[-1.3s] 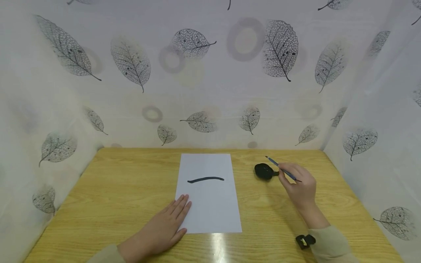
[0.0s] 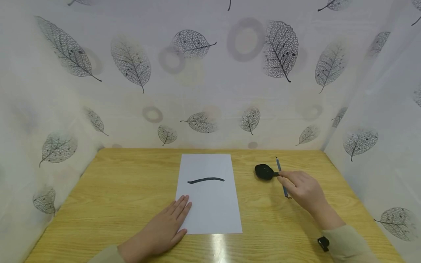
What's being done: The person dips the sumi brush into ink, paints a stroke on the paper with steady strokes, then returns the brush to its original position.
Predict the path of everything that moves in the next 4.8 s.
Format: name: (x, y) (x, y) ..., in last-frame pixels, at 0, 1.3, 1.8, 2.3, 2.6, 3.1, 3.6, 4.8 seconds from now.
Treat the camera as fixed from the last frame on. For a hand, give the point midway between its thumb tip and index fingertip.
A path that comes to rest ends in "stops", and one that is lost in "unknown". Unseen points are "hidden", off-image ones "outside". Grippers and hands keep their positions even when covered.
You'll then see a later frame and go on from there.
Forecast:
blue-handled sumi brush: (282, 178) (282, 185) stops
right hand: (281, 178) (282, 187) (283, 189) stops

